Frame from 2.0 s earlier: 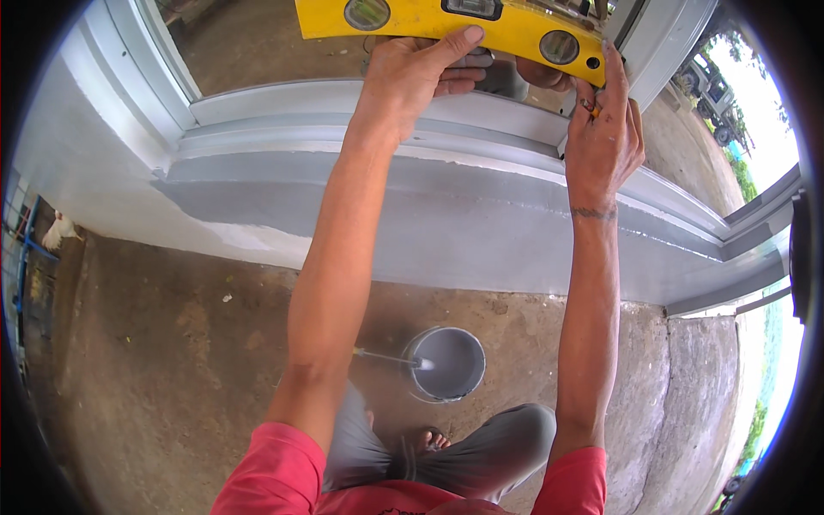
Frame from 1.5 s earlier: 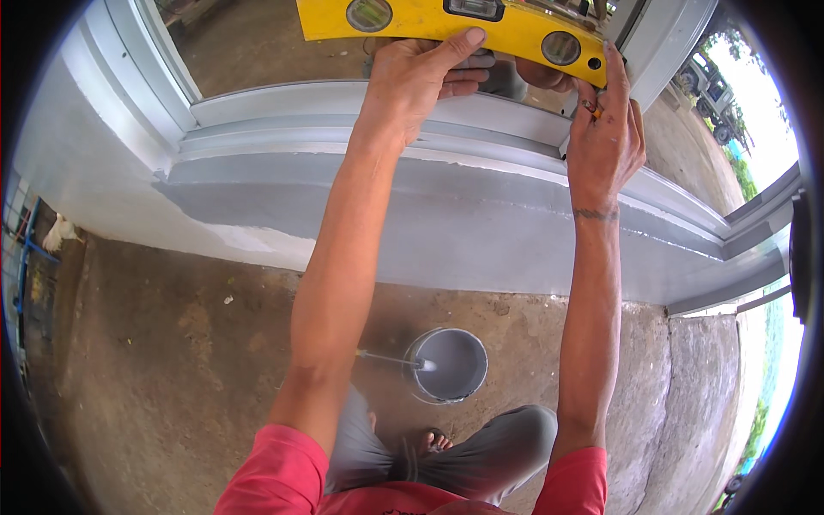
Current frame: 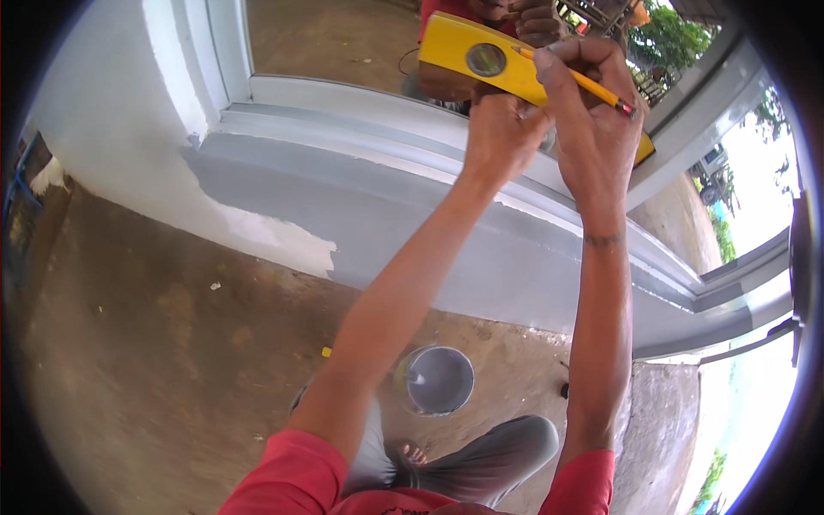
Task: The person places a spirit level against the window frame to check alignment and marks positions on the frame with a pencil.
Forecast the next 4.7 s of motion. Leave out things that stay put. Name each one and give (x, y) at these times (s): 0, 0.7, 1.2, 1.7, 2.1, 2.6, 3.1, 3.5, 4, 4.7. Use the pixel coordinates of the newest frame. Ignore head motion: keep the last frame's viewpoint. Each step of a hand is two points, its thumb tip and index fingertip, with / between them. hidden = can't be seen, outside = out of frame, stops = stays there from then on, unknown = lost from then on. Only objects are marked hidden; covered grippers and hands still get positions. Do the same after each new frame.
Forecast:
yellow spirit level: (534, 81) (556, 93) (557, 90) (560, 91) (558, 90) (556, 89) (561, 91) (486, 68) (442, 53) (365, 28)
yellow-orange pencil: (579, 80) outside outside outside outside outside (632, 139) (567, 136) (562, 132) (529, 101)
left hand: (551, 110)/(540, 126) (574, 116)/(557, 121) (575, 116)/(560, 116) (576, 115)/(563, 116) (575, 114)/(561, 114) (575, 117)/(558, 120) (571, 117)/(558, 116) (494, 75)/(486, 85) (444, 56)/(429, 65) (342, 29)/(353, 44)
right hand: (550, 64)/(563, 48) (463, 5)/outside (465, 7)/outside (458, 5)/outside (449, 6)/outside (460, 9)/outside (594, 132)/(619, 103) (558, 132)/(575, 88) (522, 120)/(569, 94) (470, 67)/(520, 63)

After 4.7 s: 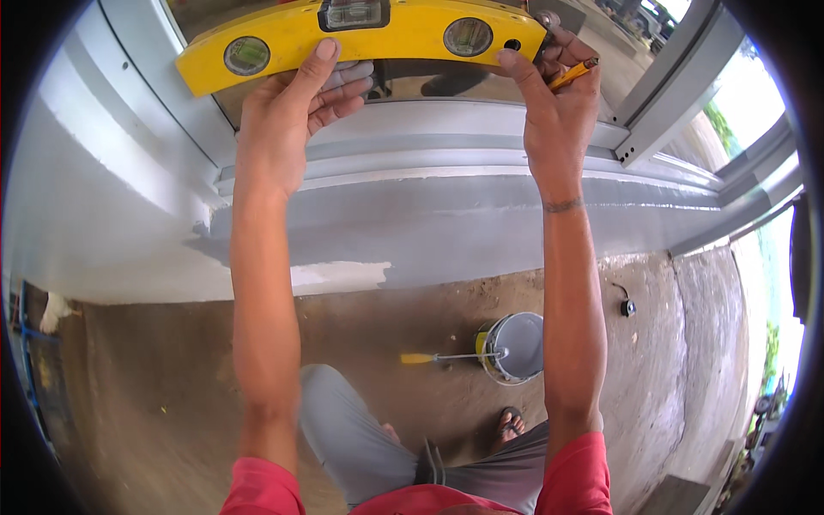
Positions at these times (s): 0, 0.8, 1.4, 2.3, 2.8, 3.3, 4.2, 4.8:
yellow spirit level: (357, 31) (351, 40) (350, 31) (349, 29) (356, 29) (376, 22) (353, 28) (348, 35)
yellow-orange pencil: (568, 76) (572, 83) (576, 81) (576, 80) (579, 78) (586, 74) (572, 74) (573, 73)
left hand: (337, 41)/(339, 54) (319, 49)/(329, 53) (323, 42)/(334, 48) (325, 42)/(336, 49) (329, 39)/(342, 48) (341, 36)/(351, 46) (260, 72)/(225, 27) (236, 78)/(208, 37)
right hand: (498, 50)/(541, 32) (528, 43)/(523, 31) (541, 39)/(537, 34) (534, 48)/(540, 42) (540, 45)/(540, 37) (547, 46)/(548, 38) (541, 44)/(541, 36) (534, 44)/(537, 38)

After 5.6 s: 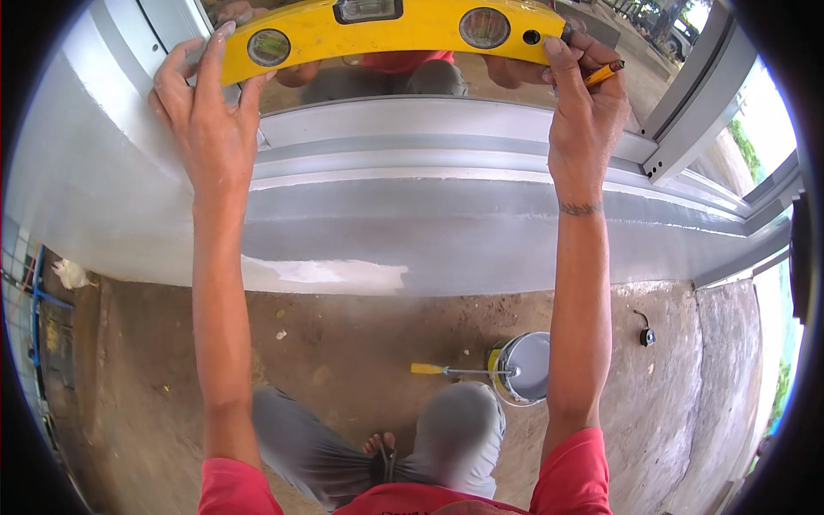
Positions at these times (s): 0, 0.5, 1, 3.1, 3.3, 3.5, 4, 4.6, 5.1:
yellow spirit level: (371, 26) (374, 30) (379, 28) (378, 22) (357, 42) (367, 41) (367, 34) (371, 31) (364, 26)
yellow-orange pencil: (597, 76) (597, 77) (600, 78) outside (227, 3) outside (200, 13) (212, 1) outside
left hand: (256, 74)/(231, 29) (278, 77)/(240, 22) (266, 82)/(245, 17) (375, 90)/(299, 20) (369, 81)/(315, 33) (363, 80)/(330, 46) (367, 87)/(327, 34) (373, 86)/(332, 35) (353, 86)/(316, 27)
right hand: (555, 43)/(563, 38) (560, 46)/(564, 41) (563, 44)/(567, 40) outside (205, 20)/(211, 11) (222, 27)/(236, 11) (191, 41)/(200, 35) (206, 32)/(211, 29) outside

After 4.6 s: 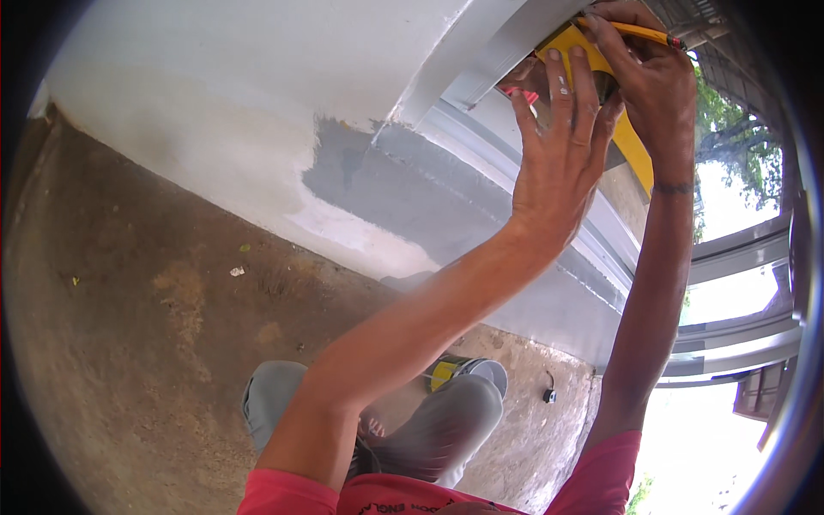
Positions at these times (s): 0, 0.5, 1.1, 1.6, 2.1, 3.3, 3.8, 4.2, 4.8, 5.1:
yellow spirit level: (626, 135) (632, 134) (621, 136) (588, 111) (605, 106) (601, 103) (609, 106) stops
yellow-orange pencil: (633, 30) (698, 110) (669, 216) (652, 200) (660, 198) (664, 199) stops
left hand: (582, 151)/(606, 107) (577, 141)/(612, 99) (556, 146)/(612, 96) (511, 137)/(550, 68) (522, 115)/(574, 47) unknown
right hand: (589, 17)/(591, 19) (668, 90)/(661, 71) (640, 206)/(671, 192) (620, 185)/(654, 170) (630, 179)/(665, 166) (631, 179)/(668, 167) stops

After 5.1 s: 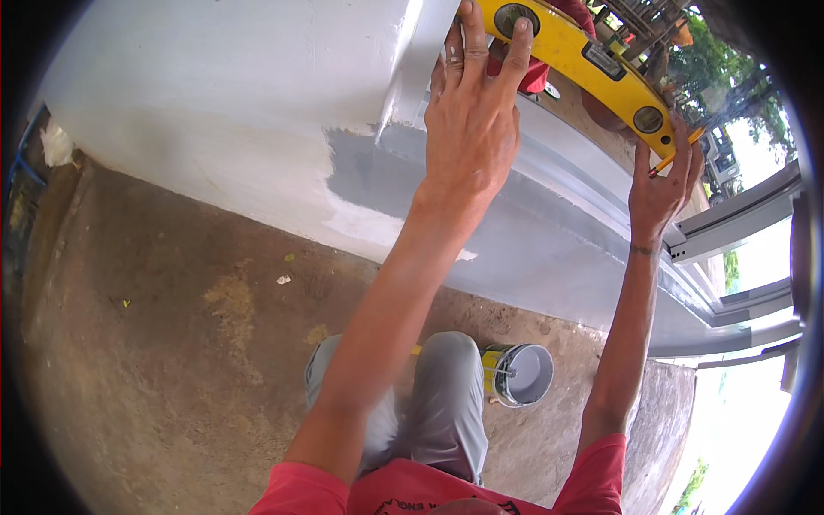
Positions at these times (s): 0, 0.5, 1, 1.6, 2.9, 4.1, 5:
yellow spirit level: (595, 67) (592, 66) (589, 65) (585, 66) (583, 67) (584, 68) (552, 58)
yellow-orange pencil: (677, 151) (675, 151) (678, 163) (676, 166) (674, 167) (679, 172) hidden
left hand: (509, 86)/(525, 13) (504, 88)/(525, 12) (495, 90)/(522, 18) (502, 91)/(532, 31) (499, 91)/(527, 30) stops
right hand: (644, 138)/(676, 115) (642, 137)/(673, 115) (639, 138)/(688, 127) (641, 143)/(685, 133) (637, 144)/(678, 133) (638, 145)/(692, 142) outside

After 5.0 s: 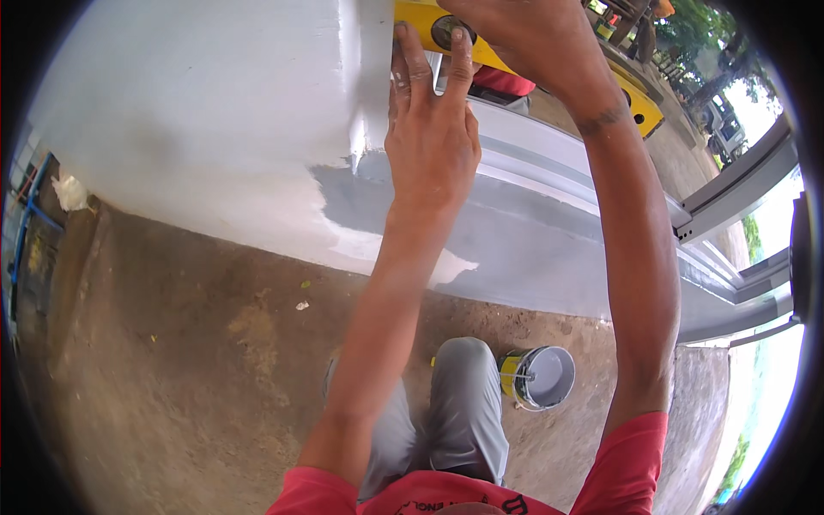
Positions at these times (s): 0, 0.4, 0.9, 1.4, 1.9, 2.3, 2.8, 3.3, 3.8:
yellow spirit level: (502, 59) (512, 60) (524, 61) (539, 59) (590, 109) (413, 92) (270, 104) (280, 106) (196, 118)
yellow-orange pencil: hidden hidden hidden (653, 71) (679, 154) (561, 73) (498, 50) (474, 49) (469, 50)
right hand: outside outside outside (604, 103)/(613, 63) (620, 161)/(643, 125) (510, 113)/(519, 62) (408, 69)/(452, 19) (390, 74)/(424, 27) (377, 68)/(415, 21)

